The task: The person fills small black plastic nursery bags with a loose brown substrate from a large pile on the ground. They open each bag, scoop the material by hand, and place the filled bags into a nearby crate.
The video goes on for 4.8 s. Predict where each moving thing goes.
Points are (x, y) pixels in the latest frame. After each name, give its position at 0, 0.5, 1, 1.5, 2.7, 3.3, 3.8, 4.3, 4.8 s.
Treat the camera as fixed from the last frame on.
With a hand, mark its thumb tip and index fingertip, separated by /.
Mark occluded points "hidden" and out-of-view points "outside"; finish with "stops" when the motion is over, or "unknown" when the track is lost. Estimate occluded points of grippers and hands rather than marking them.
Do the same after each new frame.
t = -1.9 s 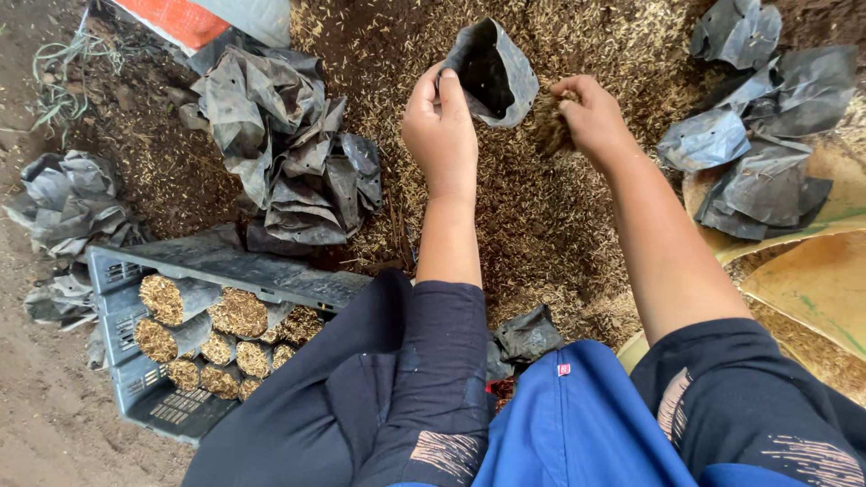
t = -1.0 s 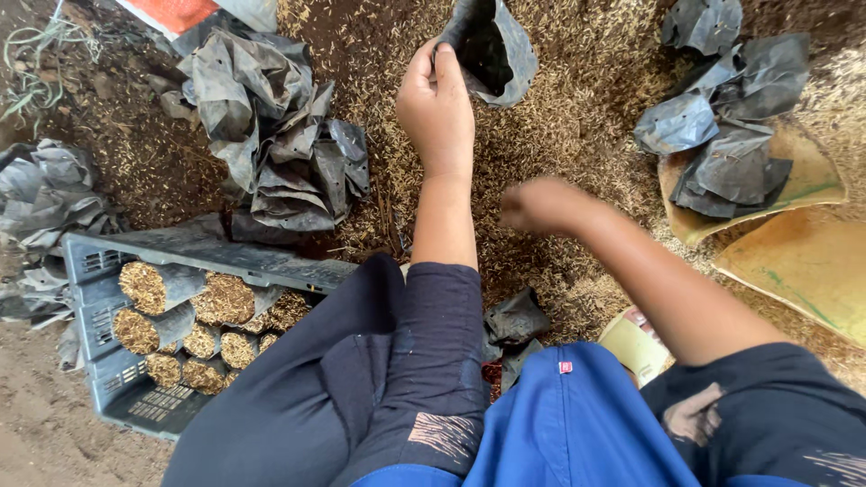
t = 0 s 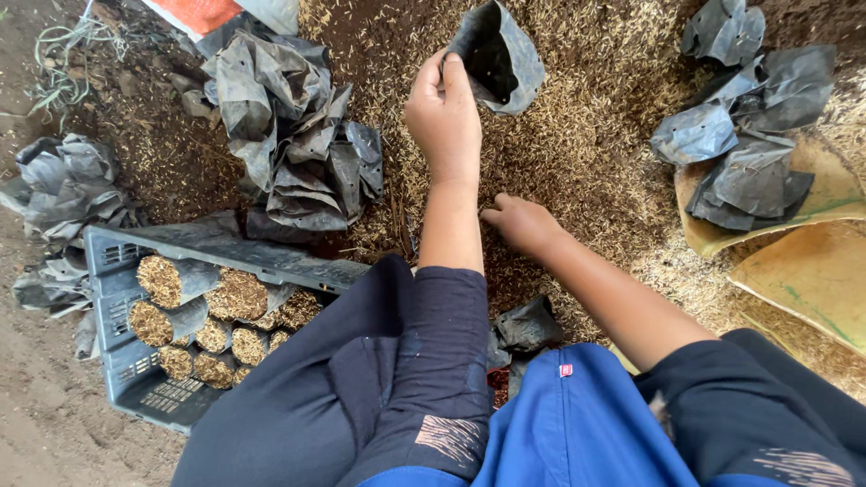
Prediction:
black plastic nursery bag: (497, 58) (477, 56) (475, 70) (500, 93) (542, 143) (511, 85) (484, 70) (482, 78) (540, 118)
left hand: (451, 56)/(454, 45) (432, 55)/(433, 45) (430, 64)/(433, 55) (467, 84)/(471, 79) (520, 127)/(519, 117) (470, 71)/(480, 69) (441, 69)/(451, 64) (438, 73)/(451, 67) (508, 106)/(508, 106)
right hand: (501, 223)/(487, 215) (488, 284)/(485, 280) (497, 153)/(489, 142) (523, 162)/(535, 128) (608, 86)/(600, 77) (586, 23)/outside (530, 41)/(519, 26) (502, 128)/(511, 98) (586, 119)/(587, 105)

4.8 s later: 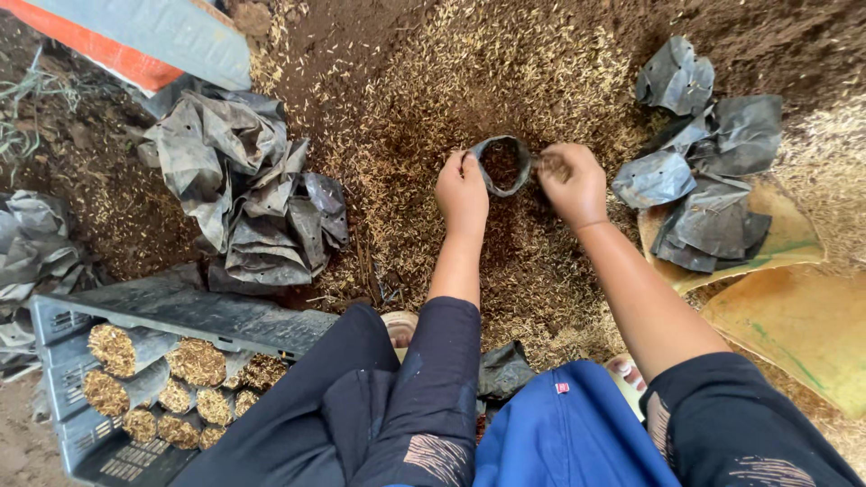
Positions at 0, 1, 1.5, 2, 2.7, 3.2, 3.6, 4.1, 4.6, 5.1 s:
black plastic nursery bag: (502, 165) (503, 149) (513, 146) (512, 160) (512, 162) (512, 158) (512, 154) (517, 160) stops
left hand: (471, 154)/(471, 153) (480, 164)/(482, 173) (484, 156)/(488, 154) (494, 173)/(478, 173) (502, 179)/(498, 180) (498, 172)/(496, 172) (496, 161)/(493, 162) (490, 158)/(485, 157) (505, 173)/(495, 158) (509, 177)/(508, 174)
right hand: (545, 166)/(545, 153) (563, 154)/(560, 138) (481, 242)/(485, 226) (573, 144)/(563, 146) (522, 210)/(509, 178) (508, 209)/(499, 171) (523, 201)/(501, 172) (533, 168)/(542, 167) (542, 168)/(534, 156) (520, 207)/(515, 176)

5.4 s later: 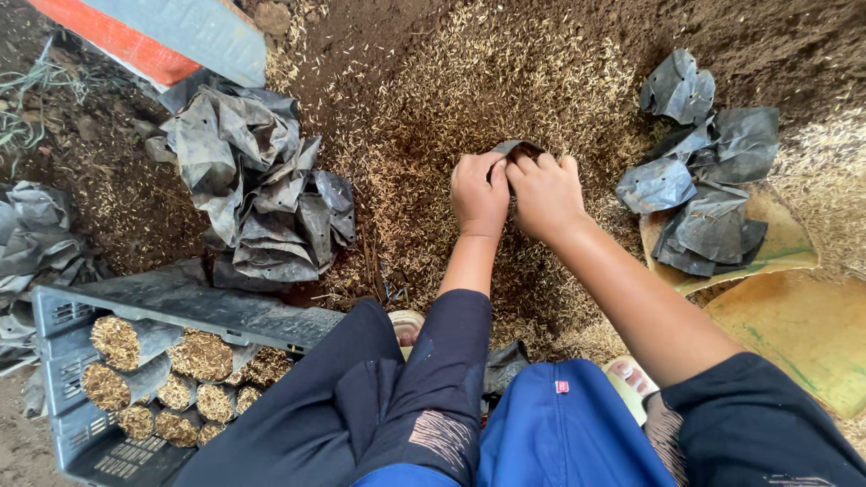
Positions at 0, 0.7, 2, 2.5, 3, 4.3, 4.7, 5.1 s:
black plastic nursery bag: (517, 154) (524, 162) (519, 163) (520, 163) (521, 162) (510, 168) (475, 114) (472, 124)
left hand: (501, 162)/(500, 158) (519, 181)/(484, 168) (516, 191)/(513, 204) (509, 185)/(515, 196) (515, 184)/(516, 201) (498, 188)/(500, 195) (457, 145)/(464, 144) (457, 153)/(463, 160)
right hand: (521, 202)/(515, 171) (526, 229)/(540, 203) (524, 197)/(511, 167) (543, 240)/(545, 218) (537, 232)/(532, 221) (553, 182)/(528, 163) (481, 153)/(485, 131) (483, 252)/(475, 231)

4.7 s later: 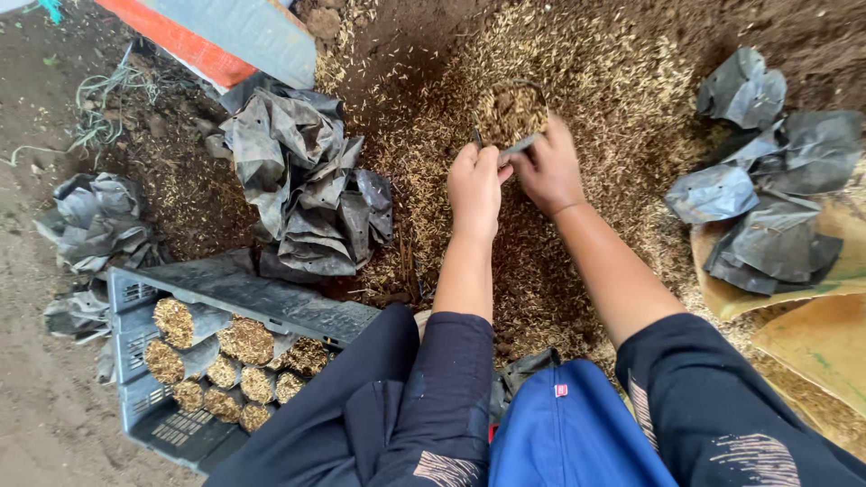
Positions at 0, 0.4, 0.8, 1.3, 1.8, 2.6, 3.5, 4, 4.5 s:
black plastic nursery bag: (511, 118) (508, 128) (544, 164) (539, 163) (539, 160) (546, 159) (547, 151) (544, 169) (542, 164)
left hand: (491, 150)/(498, 149) (490, 157)/(497, 164) (522, 183)/(521, 190) (525, 183)/(512, 181) (524, 189)/(519, 191) (532, 151)/(530, 140) (535, 161)/(517, 134) (532, 171)/(518, 151) (512, 169)/(506, 168)
right hand: (516, 157)/(521, 134) (513, 259)/(506, 237) (581, 170)/(584, 164) (567, 188)/(564, 154) (545, 224)/(532, 175) (555, 151)/(564, 139) (564, 159)/(583, 139) (559, 175)/(574, 159) (559, 239)/(554, 225)

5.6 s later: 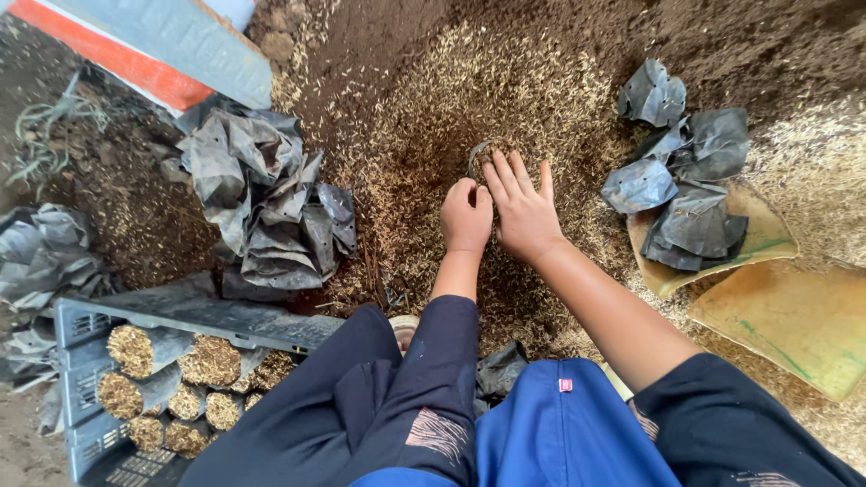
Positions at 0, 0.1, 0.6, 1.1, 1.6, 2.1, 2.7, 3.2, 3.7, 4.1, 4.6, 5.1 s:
black plastic nursery bag: (495, 164) (495, 161) (497, 157) (501, 169) (392, 112) (15, 376) (211, 322) (194, 375) stops
black plastic nursery bag: (639, 185) (639, 185) (639, 185) (639, 185) (639, 185) (639, 185) (639, 185) (639, 185) (639, 185) (639, 185) (648, 198) (605, 222)
left hand: (484, 186)/(477, 191) (482, 178)/(473, 186) (488, 151)/(479, 151) (473, 153)/(473, 150) (326, 137)/(339, 95) outside/(8, 358) (207, 343)/(217, 340) (173, 360)/(141, 378) (549, 239)/(503, 152) (744, 248)/(725, 189) (637, 223)/(635, 189) (581, 217)/(575, 210)
right hand: (502, 212)/(492, 166) (509, 199)/(496, 161) (506, 145)/(511, 131) (531, 150)/(520, 152) (448, 45)/(437, 64) outside/(83, 281) outside/(65, 334) (45, 352)/(111, 301) (541, 176)/(549, 162) (638, 248)/(633, 214) (674, 190)/(677, 180) (665, 221)/(672, 196)

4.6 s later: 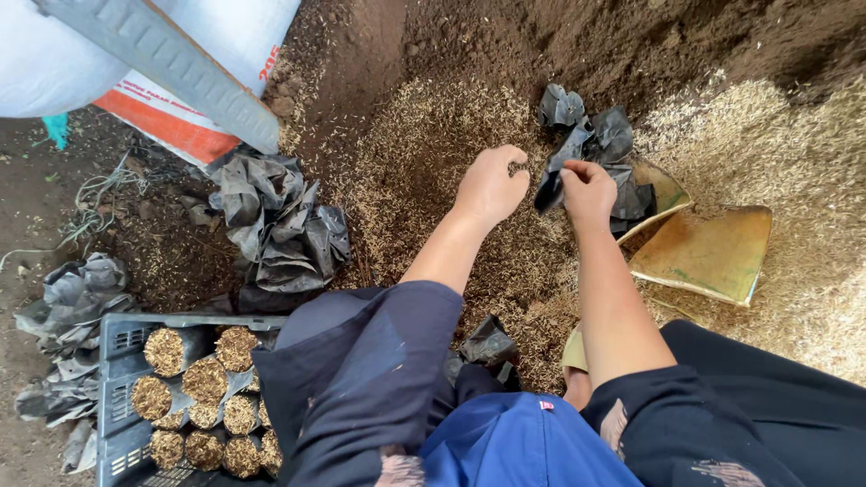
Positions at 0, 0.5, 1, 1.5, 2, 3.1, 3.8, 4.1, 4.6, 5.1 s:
black plastic nursery bag: (553, 184) (513, 187) (494, 179) (516, 182) (510, 188) (494, 195) (496, 204) (502, 203) (501, 194) (493, 212)
left hand: (524, 174)/(520, 156) (489, 178)/(485, 176) (483, 182)/(481, 184) (502, 201)/(493, 190) (480, 177)/(473, 177) (458, 165)/(472, 175) (468, 184)/(468, 181) (472, 190)/(472, 181) (505, 203)/(491, 170) (474, 190)/(474, 185)
right hand: (566, 172)/(567, 165) (550, 178)/(550, 161) (514, 158)/(492, 180) (549, 154)/(533, 156) (530, 162)/(513, 163) (494, 226)/(478, 226) (524, 173)/(516, 181) (539, 167)/(500, 181) (529, 163)/(481, 186) (497, 191)/(495, 193)

